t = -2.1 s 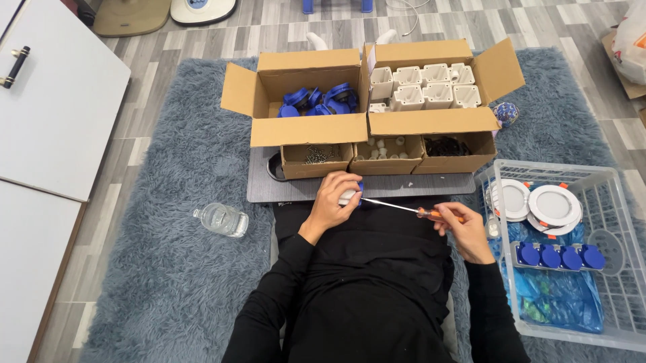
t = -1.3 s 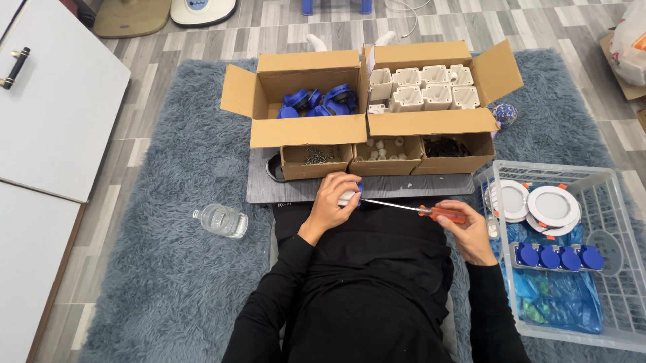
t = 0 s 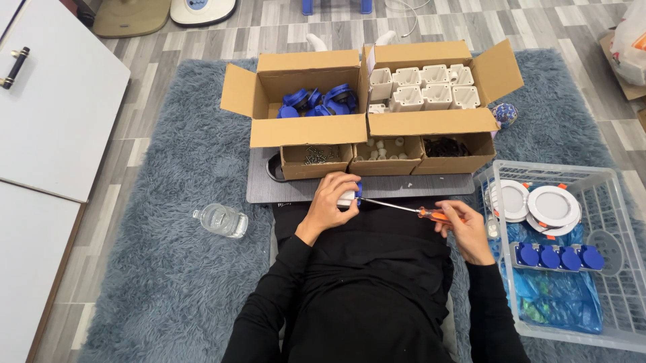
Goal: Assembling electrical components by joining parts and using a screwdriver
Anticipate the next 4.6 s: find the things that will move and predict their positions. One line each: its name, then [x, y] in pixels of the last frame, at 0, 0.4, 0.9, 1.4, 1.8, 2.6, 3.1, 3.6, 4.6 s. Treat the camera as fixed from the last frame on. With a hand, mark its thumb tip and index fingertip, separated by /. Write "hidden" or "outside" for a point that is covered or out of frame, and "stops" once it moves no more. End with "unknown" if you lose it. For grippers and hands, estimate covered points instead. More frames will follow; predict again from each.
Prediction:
orange-handled screwdriver: [418, 211] [418, 208] [419, 210] [422, 207] [426, 205] [428, 198] [423, 199] [419, 206] [417, 207]
left hand: [357, 200]/[359, 190] [358, 200]/[359, 190] [358, 200]/[359, 190] [360, 195]/[365, 186] [358, 188]/[360, 185] [359, 200]/[356, 177] [361, 201]/[360, 178] [360, 199]/[355, 196] [360, 199]/[358, 193]
right hand: [445, 204]/[437, 200] [442, 210]/[440, 200] [442, 212]/[439, 206] [449, 211]/[446, 205] [455, 210]/[450, 204] [459, 207]/[455, 200] [458, 205]/[450, 197] [454, 207]/[446, 201] [449, 205]/[438, 202]

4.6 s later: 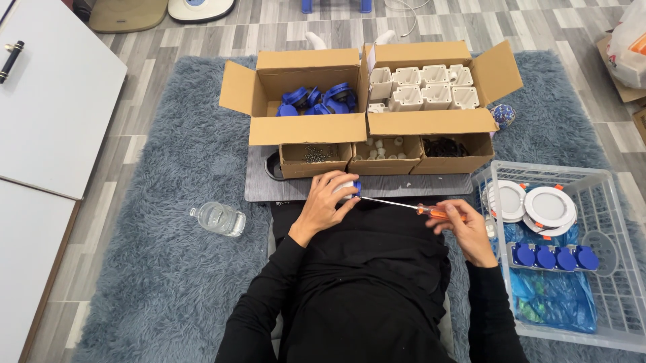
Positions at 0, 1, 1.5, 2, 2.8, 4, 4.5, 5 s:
left hand: [360, 198]/[357, 192] [353, 198]/[357, 192] [353, 200]/[358, 194] [352, 200]/[358, 194] [361, 192]/[363, 187] [356, 198]/[354, 174] [353, 200]/[357, 177] [359, 200]/[356, 194]
right hand: [447, 205]/[437, 202] [437, 210]/[436, 199] [435, 210]/[433, 203] [438, 207]/[431, 204] [450, 210]/[444, 205] [459, 209]/[450, 204] [458, 209]/[448, 203] [451, 207]/[443, 201]

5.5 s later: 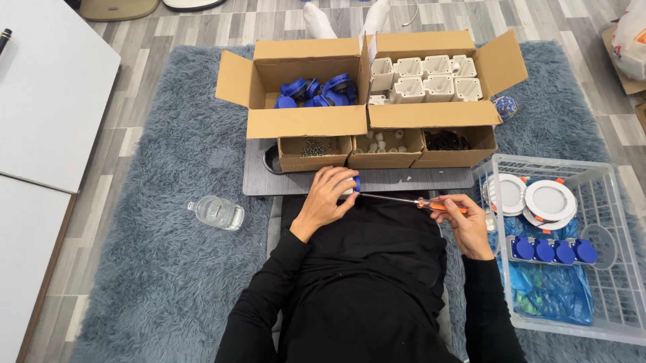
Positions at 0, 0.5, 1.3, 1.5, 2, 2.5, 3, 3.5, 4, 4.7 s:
orange-handled screwdriver: [416, 202] [417, 201] [414, 201] [411, 204] [412, 204] [411, 205] [412, 204] [419, 204] [422, 204] [390, 231]
left hand: [358, 192]/[356, 186] [359, 193]/[357, 186] [357, 192]/[359, 187] [356, 193]/[359, 187] [354, 195]/[359, 188] [353, 195]/[358, 188] [354, 195]/[358, 188] [359, 193]/[358, 187] [362, 189]/[365, 185] [309, 153]/[308, 154]
right hand: [449, 200]/[441, 196] [449, 199]/[442, 195] [433, 206]/[434, 198] [441, 198]/[432, 194] [439, 199]/[431, 196] [438, 199]/[430, 197] [438, 201]/[430, 198] [445, 204]/[438, 201] [448, 205]/[440, 202] [412, 224]/[406, 223]

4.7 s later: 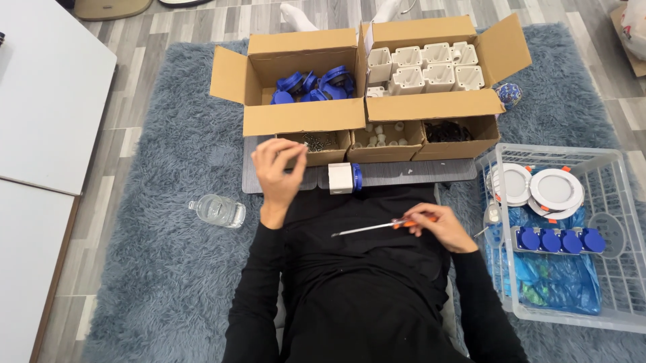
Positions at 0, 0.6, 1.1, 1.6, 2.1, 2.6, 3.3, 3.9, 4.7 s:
orange-handled screwdriver: [391, 224] [370, 236] [372, 234] [377, 232] [378, 231] [378, 231] [378, 231] [375, 238] [374, 229]
blue socket cover with black insert: [357, 177] [357, 178] [355, 181] [345, 174] [365, 212] [363, 211] [325, 201] [310, 203] [304, 207]
black rubber gasket: hidden hidden hidden hidden [378, 212] [384, 211] [447, 186] hidden hidden
left hand: [305, 148]/[305, 149] [355, 191]/[360, 170] [353, 198]/[359, 181] [353, 190]/[354, 169] [379, 228]/[370, 208] [373, 224]/[362, 207] [323, 200]/[321, 187] [294, 189]/[313, 190] [321, 195]/[316, 201]
right hand: [414, 216]/[407, 215] [389, 242]/[384, 231] [386, 243]/[380, 232] [389, 240]/[385, 228] [383, 207]/[377, 194] [393, 194]/[385, 194] [430, 176]/[428, 171] [386, 248]/[380, 240] [385, 239]/[381, 229]

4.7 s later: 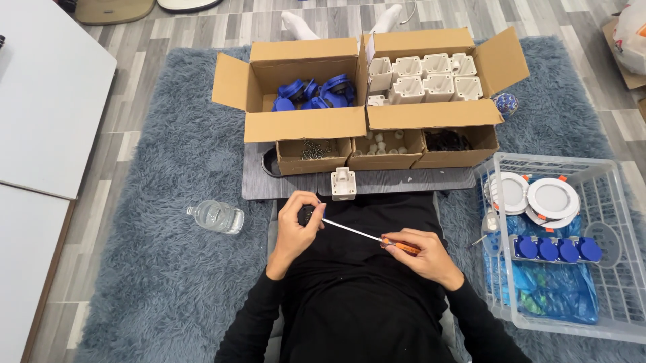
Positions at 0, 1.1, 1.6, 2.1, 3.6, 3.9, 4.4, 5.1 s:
orange-handled screwdriver: [378, 238] [378, 245] [374, 254] [374, 251] [374, 252] [372, 259] [372, 258] [367, 263]
left hand: [324, 203]/[319, 209] [328, 208]/[326, 219] [326, 212]/[323, 220] [324, 210]/[321, 217] [328, 207]/[325, 222] [329, 208]/[325, 224] [330, 207]/[326, 223] [321, 212]/[318, 225]
right hand: [388, 247]/[383, 238] [391, 252]/[383, 249] [385, 260]/[379, 254] [385, 255]/[378, 253] [380, 260]/[378, 247] [382, 260]/[375, 261] [384, 258]/[373, 267] [383, 266]/[371, 269]

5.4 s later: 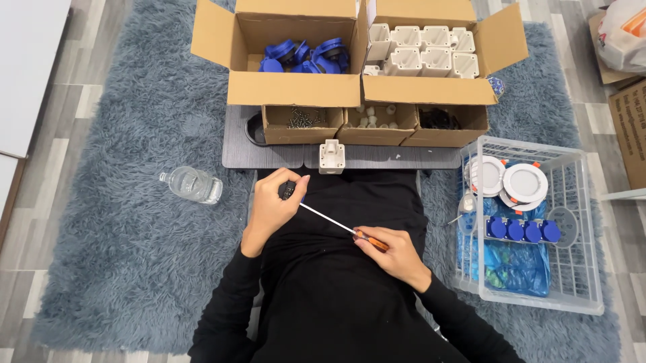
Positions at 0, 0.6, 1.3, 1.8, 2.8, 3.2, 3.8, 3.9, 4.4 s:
orange-handled screwdriver: [350, 231] [351, 233] [354, 233] [354, 232] [352, 228] [352, 223] [351, 225] [351, 228] [353, 217]
blue socket cover with black insert: [289, 191] [293, 193] [293, 191] [295, 192] [295, 190] [296, 189] [290, 193] [289, 193] [267, 180]
left hand: [305, 177]/[300, 192] [310, 181]/[304, 195] [308, 178]/[304, 194] [310, 180]/[305, 194] [309, 176]/[305, 192] [310, 176]/[307, 193] [304, 176]/[300, 193] [301, 177]/[298, 193] [289, 172]/[279, 174]
right hand: [358, 243]/[355, 230] [362, 241]/[354, 240] [362, 243]/[355, 237] [364, 244]/[356, 237] [364, 234]/[353, 227] [360, 235]/[358, 222] [362, 229]/[357, 238] [359, 229]/[359, 244] [362, 225]/[359, 216]

